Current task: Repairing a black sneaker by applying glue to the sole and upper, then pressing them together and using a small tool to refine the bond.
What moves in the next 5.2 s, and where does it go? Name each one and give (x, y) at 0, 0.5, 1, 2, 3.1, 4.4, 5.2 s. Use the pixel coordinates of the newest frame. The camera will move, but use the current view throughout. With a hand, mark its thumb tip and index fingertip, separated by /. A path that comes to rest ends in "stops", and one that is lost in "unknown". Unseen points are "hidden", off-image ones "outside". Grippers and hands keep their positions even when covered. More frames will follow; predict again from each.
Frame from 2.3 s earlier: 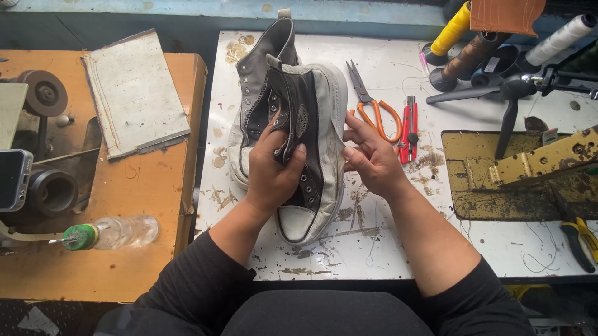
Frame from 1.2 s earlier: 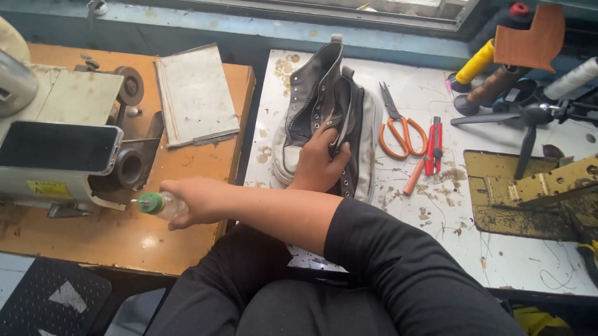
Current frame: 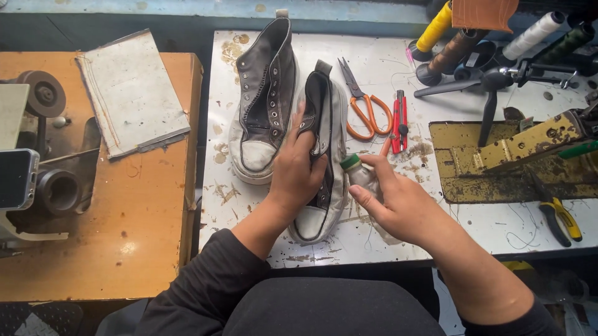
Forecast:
black high-top sneaker with loose sole: (320, 159) (321, 163) (318, 163) (318, 161) (314, 182) (300, 198) (300, 193)
clear glue bottle with green cap: (364, 181) (373, 181) (381, 197) (380, 158) (381, 140) stops
left hand: (322, 154)/(315, 151) (324, 156)/(319, 153) (321, 151)/(317, 149) (312, 146)/(309, 148) (319, 171)/(311, 170) (311, 188)/(300, 181) (305, 183)/(292, 179)
right hand: (354, 193)/(359, 162) (360, 184)/(370, 165) (357, 198)/(369, 184) (373, 160)/(380, 133) (347, 175)/(360, 149) (307, 87)/(282, 74) unknown

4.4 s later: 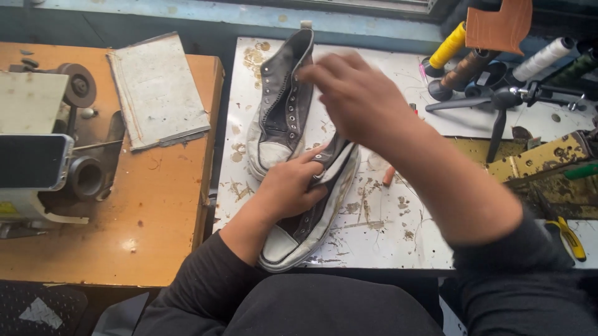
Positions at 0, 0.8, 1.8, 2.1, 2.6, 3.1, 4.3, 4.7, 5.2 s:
black high-top sneaker with loose sole: (313, 198) (313, 193) (312, 177) (312, 169) (310, 179) (309, 176) stops
black high-top sneaker: (280, 105) hidden (265, 58) stops
clear glue bottle with green cap: (394, 147) (394, 147) (406, 74) stops
left hand: (324, 189)/(314, 181) (318, 184)/(307, 179) (314, 159)/(311, 162) (314, 159)/(315, 145) (342, 159)/(317, 136) (325, 140)/(317, 142) (315, 141)/(309, 140) (335, 153)/(316, 138) (318, 155)/(316, 140)

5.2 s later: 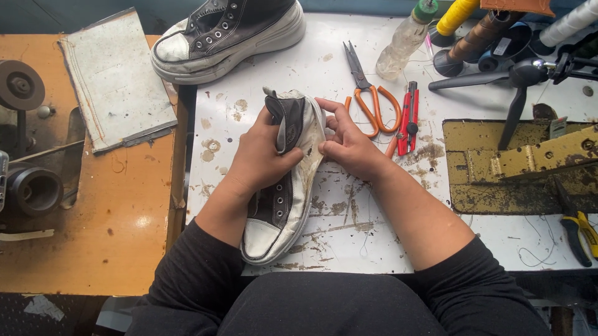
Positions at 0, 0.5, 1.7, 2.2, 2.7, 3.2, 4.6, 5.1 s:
black high-top sneaker with loose sole: (285, 175) (284, 176) (278, 170) (279, 169) (277, 171) (281, 171) (284, 128) (274, 140)
left hand: (296, 152)/(296, 132) (305, 146)/(295, 129) (291, 127)/(289, 110) (284, 124)/(286, 119) (285, 125)/(288, 120) (295, 119)/(292, 116) (352, 126)/(320, 99) (316, 114)/(308, 130)
right hand: (322, 148)/(316, 101) (306, 156)/(314, 100) (313, 156)/(315, 97) (322, 169)/(333, 178) (320, 143)/(330, 153) (301, 157)/(326, 111) (338, 123)/(359, 97) (335, 138)/(346, 106)

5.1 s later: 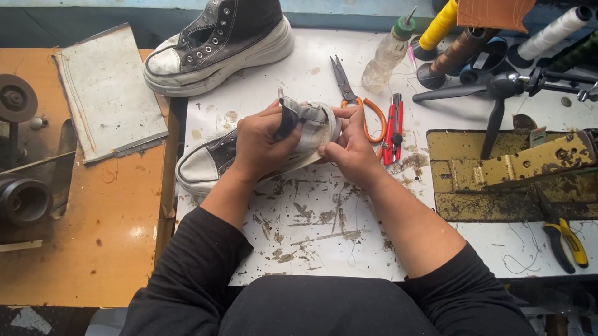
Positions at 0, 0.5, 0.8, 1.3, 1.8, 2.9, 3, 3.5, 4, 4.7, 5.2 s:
black high-top sneaker with loose sole: (263, 149) (261, 148) (260, 148) (254, 155) stops
clear glue bottle with green cap: (387, 58) (387, 58) (387, 58) (387, 58) (387, 58) (373, 165) (370, 169) (353, 165) (350, 164) (394, 150) (385, 65)
left hand: (303, 124)/(296, 139) (301, 123)/(295, 137) (297, 122)/(289, 138) (309, 142)/(299, 149) (311, 149)/(300, 144) (299, 185)/(296, 154) (299, 185)/(295, 156) (298, 185)/(296, 154) (298, 184)/(298, 152) (274, 157)/(285, 153) (290, 154)/(279, 139)
right hand: (323, 147)/(334, 116) (326, 148)/(335, 117) (325, 152)/(337, 118) (326, 156)/(339, 140) (334, 157)/(344, 126) (367, 189)/(366, 155) (372, 191)/(358, 156) (367, 174)/(349, 149) (373, 159)/(355, 148) (388, 162)/(394, 129) (377, 66)/(403, 49)

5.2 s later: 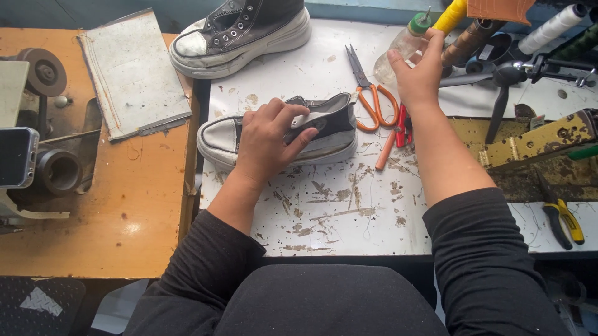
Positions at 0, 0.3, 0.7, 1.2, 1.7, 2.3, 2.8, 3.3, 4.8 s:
black high-top sneaker with loose sole: (278, 134) (279, 134) (278, 132) (324, 150) (314, 158) (315, 156) (318, 155) (317, 153) (308, 155)
left hand: (314, 130)/(303, 117) (319, 140)/(308, 117) (336, 131)/(328, 121) (350, 98)/(341, 101) (315, 121)/(322, 121) (324, 127)/(328, 124) (337, 136)/(337, 121) (330, 142)/(337, 122) (316, 151)/(328, 123)
right hand: (392, 52)/(417, 36) (394, 99)/(414, 86) (353, 123)/(370, 103) (363, 121)/(360, 95) (357, 141)/(368, 93) (346, 143)/(364, 96) (352, 147)/(363, 95) (355, 148)/(364, 94) (341, 158)/(353, 90)

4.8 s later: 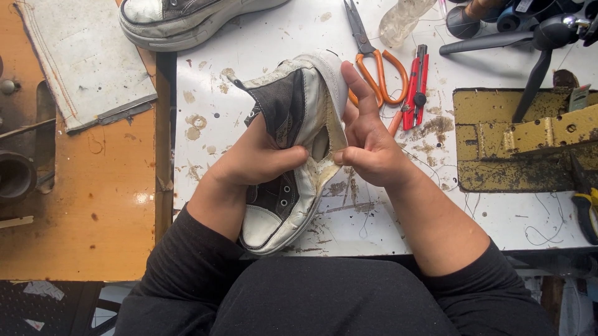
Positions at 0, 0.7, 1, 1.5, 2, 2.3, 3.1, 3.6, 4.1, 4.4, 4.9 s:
black high-top sneaker with loose sole: (292, 151) (299, 156) (296, 156) (292, 154) (293, 159) (295, 159) (296, 157) (257, 156) (250, 162) (254, 156) (255, 155)
small seam ripper with salmon handle: (395, 123) (395, 123) (395, 123) (395, 123) (395, 123) (395, 123) (392, 133) (350, 103) (310, 118) (314, 111) (318, 109)
left hand: (302, 146)/(316, 110) (336, 134)/(328, 94) (329, 134)/(323, 100) (306, 140)/(317, 119) (309, 135)/(315, 94) (320, 134)/(315, 89) (325, 120)/(315, 98) (295, 169)/(312, 125) (294, 209)/(288, 195) (288, 192)/(283, 192) (289, 196)/(302, 153)
right hand: (332, 154)/(348, 66) (336, 136)/(354, 74) (338, 129)/(351, 66) (340, 133)/(344, 69) (329, 127)/(343, 74) (459, 76)/(447, 66) (408, 159)/(384, 154) (330, 163)/(342, 104) (300, 162)/(318, 137) (301, 153)/(318, 133) (305, 146)/(320, 109)

